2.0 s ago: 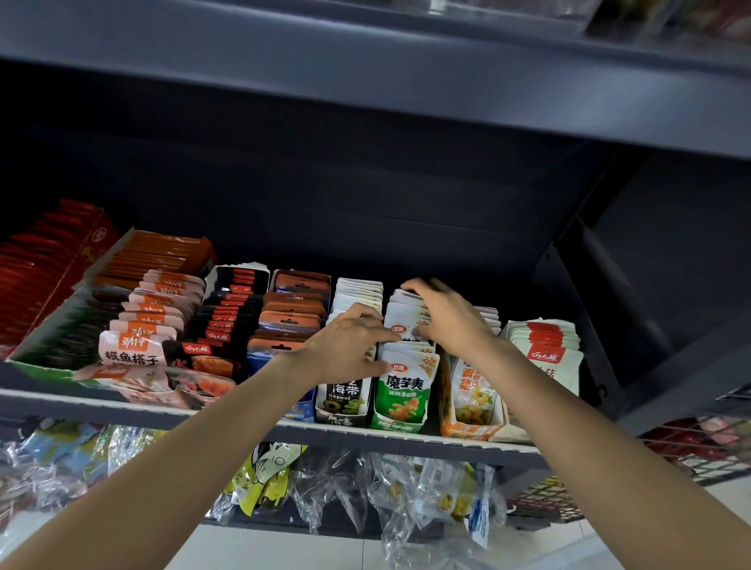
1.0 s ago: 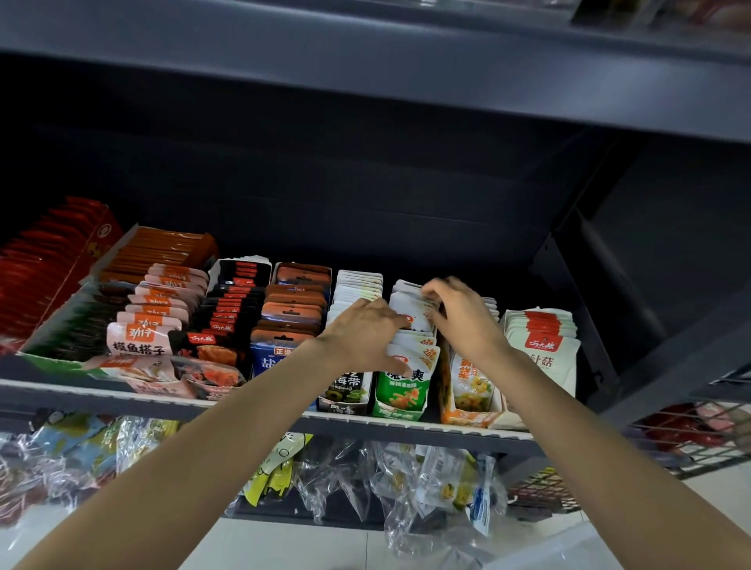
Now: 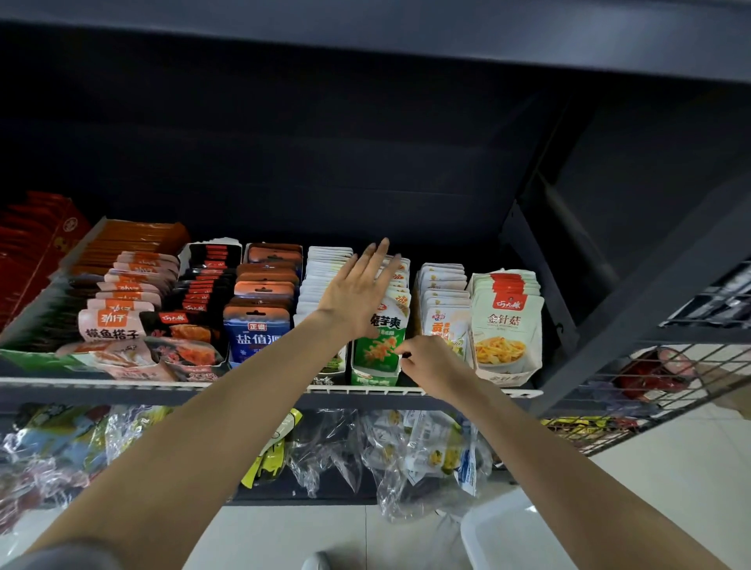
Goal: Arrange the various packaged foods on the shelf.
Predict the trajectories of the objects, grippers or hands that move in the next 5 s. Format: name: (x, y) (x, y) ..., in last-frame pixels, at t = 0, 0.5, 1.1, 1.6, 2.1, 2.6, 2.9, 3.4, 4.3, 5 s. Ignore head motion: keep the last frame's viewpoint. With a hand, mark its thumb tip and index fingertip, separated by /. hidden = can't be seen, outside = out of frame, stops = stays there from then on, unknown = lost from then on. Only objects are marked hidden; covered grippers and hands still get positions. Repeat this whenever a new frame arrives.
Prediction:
left hand: (378, 330)/(396, 249) (390, 317)/(390, 239) (383, 324)/(383, 243) (381, 319)/(384, 240) (377, 327)/(385, 248) (388, 332)/(389, 247) (395, 306)/(387, 248) (396, 299)/(380, 240) (377, 258)/(387, 256) (371, 257)/(377, 255)
right hand: (406, 352)/(400, 350) (405, 347)/(403, 317) (411, 306)/(415, 276) (391, 320)/(394, 279) (401, 332)/(399, 290) (397, 312)/(413, 247) (384, 308)/(402, 252) (398, 306)/(410, 251) (395, 320)/(398, 262) (392, 320)/(397, 261)

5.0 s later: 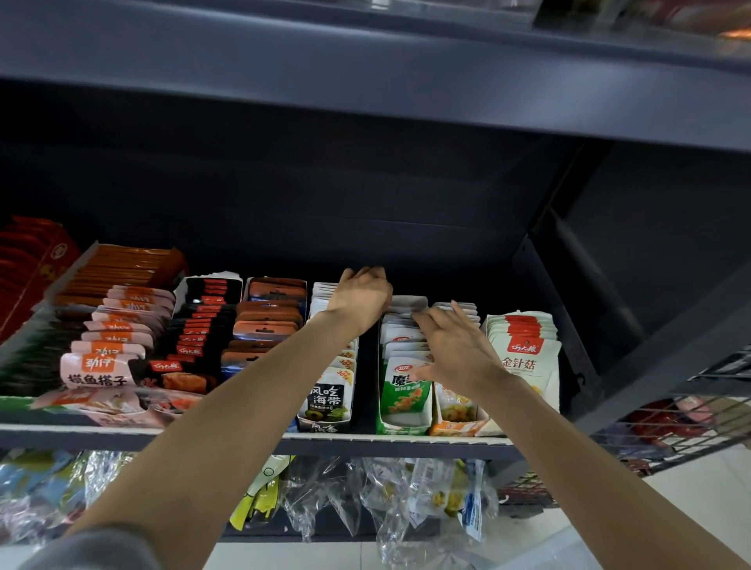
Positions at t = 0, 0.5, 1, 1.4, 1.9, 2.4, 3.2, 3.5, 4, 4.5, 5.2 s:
left hand: (379, 294)/(385, 292) (374, 294)/(380, 296) (393, 320)/(388, 285) (397, 331)/(389, 286) (376, 344)/(360, 298) (308, 397)/(307, 321) (326, 386)/(332, 320) (319, 401)/(333, 329) (322, 395)/(323, 310) (330, 399)/(325, 298) (327, 396)/(328, 305)
right hand: (402, 367)/(408, 302) (402, 365)/(407, 295) (396, 359)/(405, 282) (398, 357)/(415, 284) (395, 352)/(399, 297) (307, 384)/(335, 316) (337, 326)/(333, 310) (338, 319)/(332, 307) (350, 315)/(334, 301) (352, 331)/(335, 301) (344, 415)/(345, 387)

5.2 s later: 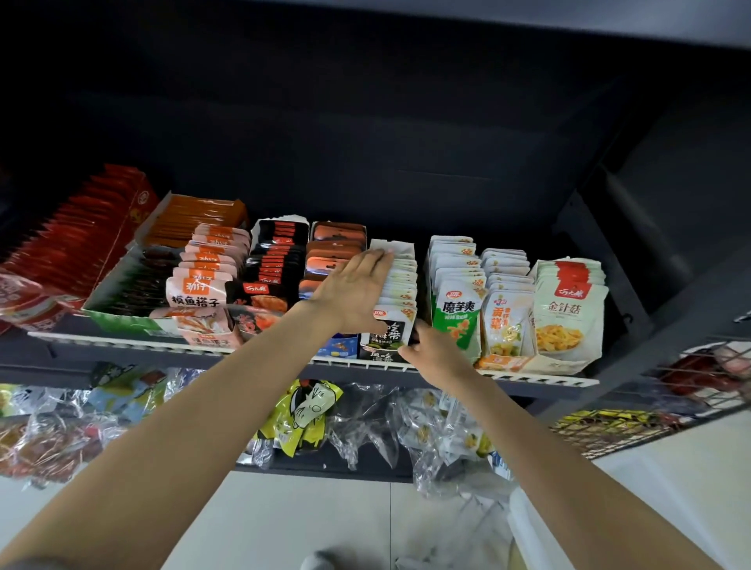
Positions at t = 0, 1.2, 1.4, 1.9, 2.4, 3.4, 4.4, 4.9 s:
box of black and white kelp snack packets: (391, 311) (390, 305) (390, 305) (390, 306) (396, 305) (400, 306) (414, 307) (416, 306)
left hand: (389, 324)/(391, 244) (384, 313)/(390, 237) (378, 311)/(397, 238) (384, 314)/(401, 247) (371, 324)/(398, 258) (385, 316)/(409, 255) (399, 315)/(416, 252) (408, 309)/(427, 256)
right hand: (401, 344)/(400, 323) (407, 347)/(404, 323) (415, 351)/(410, 331) (412, 332)/(413, 321) (413, 338)/(410, 331) (425, 386)/(427, 370) (448, 354)/(447, 358) (438, 335)/(442, 321)

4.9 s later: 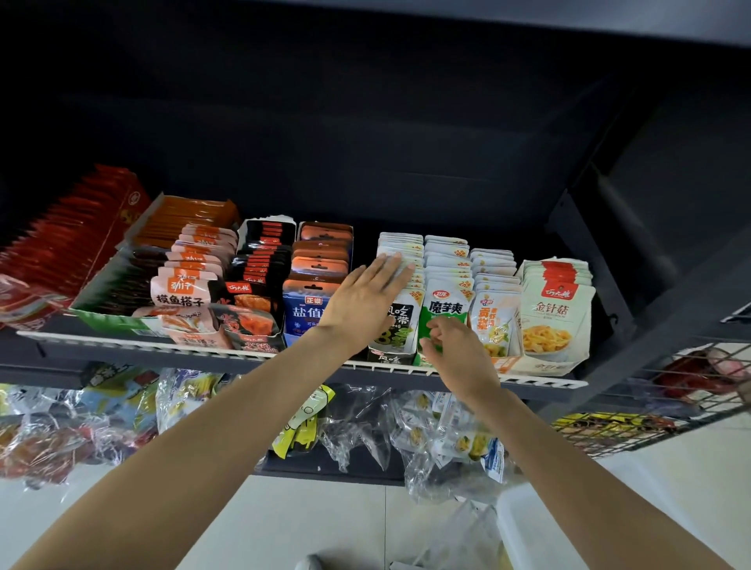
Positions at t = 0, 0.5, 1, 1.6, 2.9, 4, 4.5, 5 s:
box of green and white konjac snack packets: (446, 301) (442, 303) (422, 289) stops
box of black and white kelp snack packets: (399, 306) (400, 309) (365, 285) stops
left hand: (393, 308)/(411, 255) (397, 301)/(419, 258) (315, 320)/(305, 231) (300, 300)/(313, 254) (301, 301)/(310, 249) (307, 289)/(314, 260) (306, 284)/(306, 260) (296, 272)/(302, 243)
right hand: (423, 335)/(428, 321) (450, 315)/(449, 282) (340, 289)/(346, 235) (332, 251)/(332, 247) (327, 250)/(326, 230) (337, 242)/(334, 209) (346, 282)/(333, 264) (342, 283)/(339, 254)

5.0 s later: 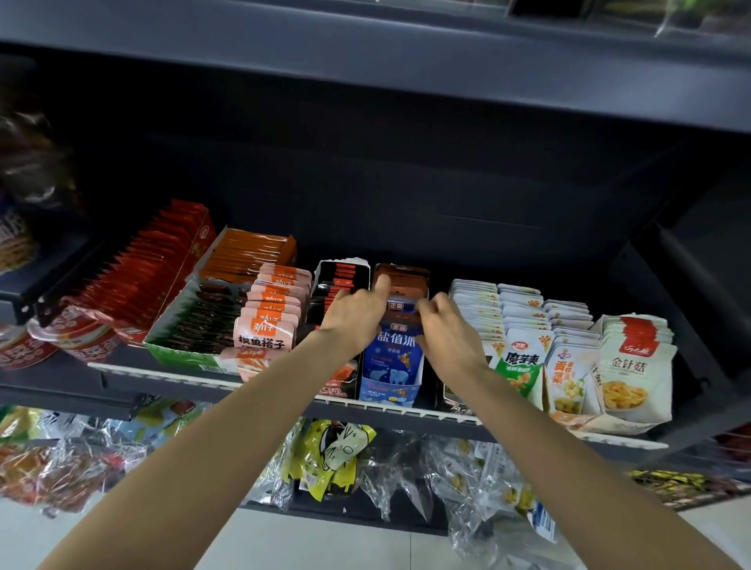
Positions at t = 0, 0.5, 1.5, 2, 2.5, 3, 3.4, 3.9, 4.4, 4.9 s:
box of blue and orange snack packets: (395, 341) (396, 340) (395, 342) (405, 346) (406, 344) (399, 343) (396, 345) (393, 345) (394, 343) (396, 322)
left hand: (375, 318)/(383, 288) (381, 317)/(390, 292) (381, 320)/(393, 287) (394, 342)/(430, 291) (394, 341)/(424, 279) (405, 350)/(418, 283) (415, 355)/(419, 271) (395, 280)/(399, 256) (399, 277)/(403, 253) (332, 352)/(323, 308)
right hand: (422, 331)/(419, 301) (421, 366)/(418, 340) (418, 369)/(416, 350) (421, 371)/(411, 353) (425, 373)/(408, 349) (422, 371)/(410, 344) (421, 370)/(411, 354) (404, 339)/(430, 291) (407, 334)/(433, 291) (377, 351)/(370, 310)

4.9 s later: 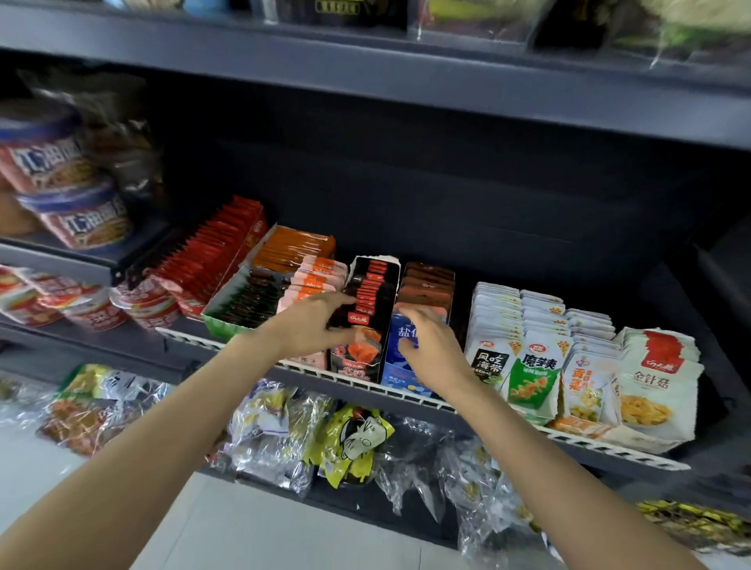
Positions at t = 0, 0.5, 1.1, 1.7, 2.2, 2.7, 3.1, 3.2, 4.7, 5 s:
left hand: (360, 332)/(355, 294) (306, 338)/(325, 272) (316, 300)/(329, 271) (339, 294)/(362, 265) (350, 280)/(366, 260) (354, 289)/(367, 290) (358, 275)/(369, 273) (360, 284)/(369, 278) (340, 329)/(355, 284) (341, 328)/(355, 281)
right hand: (400, 335)/(397, 299) (364, 331)/(364, 286) (359, 335)/(360, 305) (358, 334)/(366, 286) (359, 338)/(365, 283) (352, 337)/(363, 295) (354, 335)/(362, 301) (353, 335)/(361, 297) (374, 302)/(364, 303) (372, 297)/(368, 293)

